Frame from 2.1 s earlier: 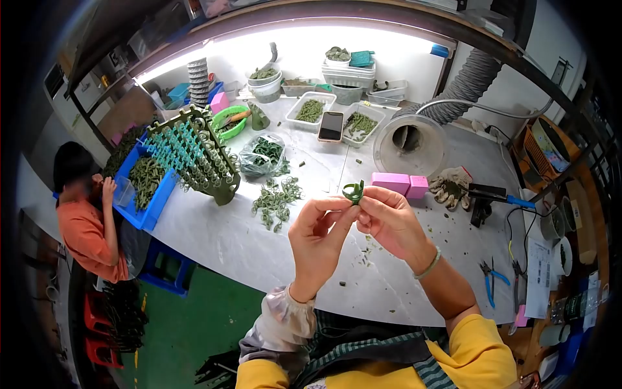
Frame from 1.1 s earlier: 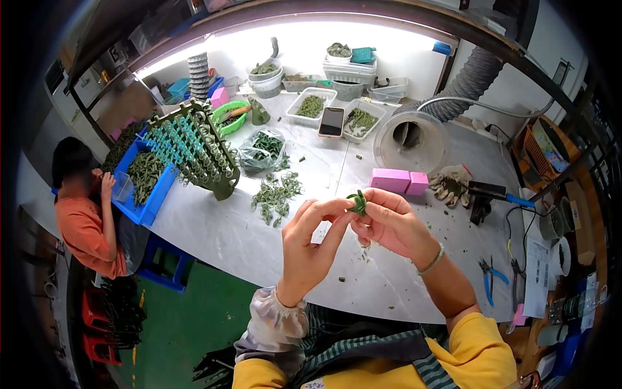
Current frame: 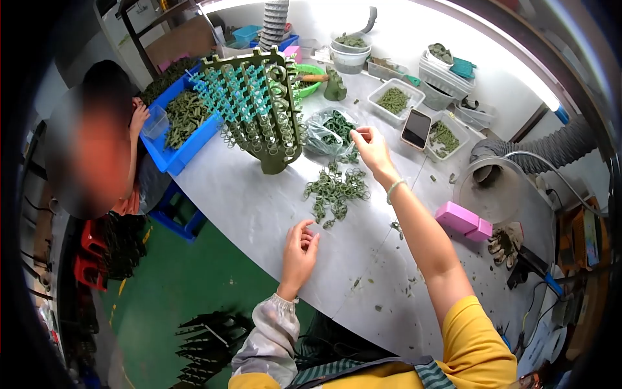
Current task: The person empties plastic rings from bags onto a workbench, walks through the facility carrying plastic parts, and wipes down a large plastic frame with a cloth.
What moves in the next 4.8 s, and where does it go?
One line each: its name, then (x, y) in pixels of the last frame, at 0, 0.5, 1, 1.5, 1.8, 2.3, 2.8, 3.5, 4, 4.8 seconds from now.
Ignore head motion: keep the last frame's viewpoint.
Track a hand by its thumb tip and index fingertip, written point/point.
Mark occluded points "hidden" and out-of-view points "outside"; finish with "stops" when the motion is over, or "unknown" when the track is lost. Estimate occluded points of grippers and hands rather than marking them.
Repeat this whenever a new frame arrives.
clear plastic bag: (329, 133) (329, 133) (329, 133) (329, 133) (329, 133) (329, 133) (329, 133) (329, 133) (365, 116) (320, 250)
pile of small pale green rings: (335, 192) (339, 191) (339, 189) (338, 189) (338, 189) (340, 191) (338, 190) (340, 189) (337, 181) (337, 155)
left hand: (319, 237)/(312, 222) (340, 217)/(317, 178) (340, 211)/(318, 176) (341, 212)/(319, 177) (339, 211)/(320, 177) (339, 209)/(319, 176) (342, 214)/(319, 176) (354, 211)/(341, 172) (363, 199)/(356, 172) (299, 210)/(313, 204)
right hand: (352, 133)/(358, 130) (363, 160)/(368, 153) (353, 167)/(355, 158) (350, 173)/(349, 165) (354, 163)/(356, 155) (352, 155)/(355, 150) (352, 139)/(356, 137) (333, 136)/(355, 113) (376, 79)/(370, 83) (345, 230)/(334, 222)

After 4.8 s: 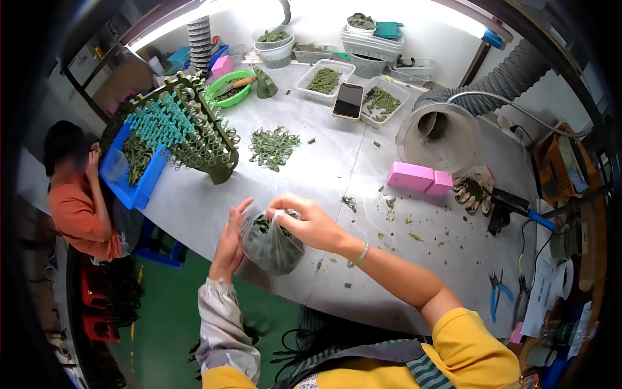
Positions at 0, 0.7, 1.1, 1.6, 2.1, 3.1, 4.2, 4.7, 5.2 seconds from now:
clear plastic bag: (271, 241) (273, 235) (279, 235) (291, 229) (300, 232) (302, 219) (370, 306) (446, 358) (443, 355)
left hand: (239, 209)/(254, 200) (241, 251)/(238, 240) (254, 248)/(251, 241) (263, 233)/(256, 222) (261, 231)/(260, 221) (266, 211)/(251, 195) (355, 309)/(370, 298) (436, 354)/(451, 338) (237, 356)/(237, 349)
right hand: (278, 216)/(268, 211) (312, 184)/(317, 177) (298, 223)/(296, 226) (317, 256)/(325, 240) (324, 244)/(325, 241) (291, 198)/(303, 191) (388, 323)/(416, 299) (457, 366)/(457, 364) (475, 346)/(474, 345)

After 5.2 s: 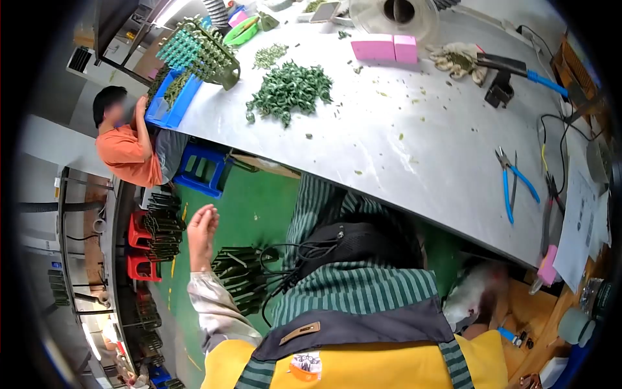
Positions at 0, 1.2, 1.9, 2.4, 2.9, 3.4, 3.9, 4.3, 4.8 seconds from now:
left hand: (208, 211)/(211, 206) (214, 205)/(213, 198) (249, 217)/(251, 214) (258, 223)/(259, 217) (229, 151)/(229, 145) (260, 132)/(261, 123) (222, 215)/(221, 213) (243, 287)/(244, 296) (227, 297)/(233, 298)
right hand: (502, 299)/(501, 296) (292, 105)/(308, 77) (307, 64)/(311, 60) (265, 78)/(264, 68) (267, 76)/(267, 75) (267, 79)/(265, 75) (246, 161)/(243, 149) (259, 157)/(254, 148) (251, 156)/(249, 150)

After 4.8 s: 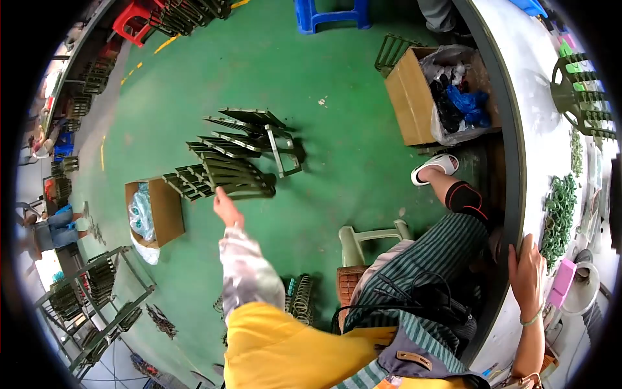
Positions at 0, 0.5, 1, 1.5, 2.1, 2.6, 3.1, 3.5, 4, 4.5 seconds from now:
olive slotted plastic frame: (238, 178) (249, 223) (239, 203) (239, 174) (247, 178) (247, 178) hidden hidden hidden hidden
left hand: (218, 187)/(223, 190) (189, 260)/(202, 249) (216, 208)/(223, 208) (243, 184)/(250, 185) (240, 194)/(248, 195) (253, 189)/(255, 191) (362, 167)/(359, 167) (422, 187)/(416, 184) (437, 202)/(434, 196) (550, 290)/(555, 292)
right hand: (517, 246)/(526, 248) (516, 248)/(526, 244) (516, 248)/(525, 246) (515, 250)/(525, 249) (515, 248)/(524, 247) (520, 248)/(524, 245) (504, 354)/(508, 351) outside (383, 367)/(379, 367) (445, 386)/(443, 382)

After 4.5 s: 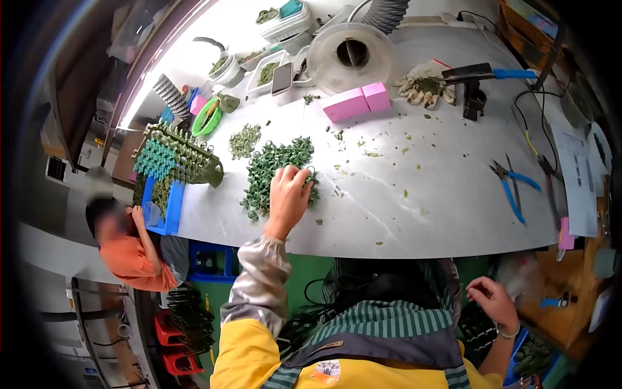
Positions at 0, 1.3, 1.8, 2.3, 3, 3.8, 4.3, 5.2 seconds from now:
dark green plastic ring: hidden (310, 210) (321, 212) (322, 210) (321, 212) (320, 211) (322, 213) (294, 187)
left hand: (309, 183)/(308, 174) (309, 222)/(310, 215) (317, 222)/(320, 212) (318, 222)/(317, 209) (319, 221)/(315, 203) (312, 218)/(318, 211) (316, 222)/(319, 212) (293, 215)/(294, 203)
right hand: (471, 291)/(470, 290) (319, 219)/(318, 210) (328, 219)/(326, 212) (331, 217)/(329, 208) (332, 216)/(326, 205) (324, 219)/(319, 204) (328, 219)/(328, 214) (302, 194)/(301, 191)

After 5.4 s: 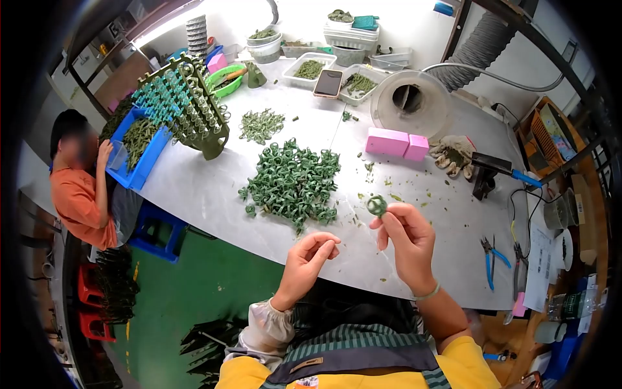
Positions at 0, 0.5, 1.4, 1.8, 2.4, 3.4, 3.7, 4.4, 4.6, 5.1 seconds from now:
dark green plastic ring: (376, 205) (384, 196) (390, 192) (367, 213) (291, 262) (67, 282) hidden hidden hidden hidden
left hand: (332, 245)/(337, 237) (354, 117)/(356, 109) (196, 172)/(200, 127) (165, 260)/(147, 210) unknown
right hand: (387, 217)/(382, 211) (391, 203)/(387, 201) (397, 206)/(395, 204) (375, 230)/(375, 225) (295, 274)/(292, 263) (65, 280)/(65, 276) unknown

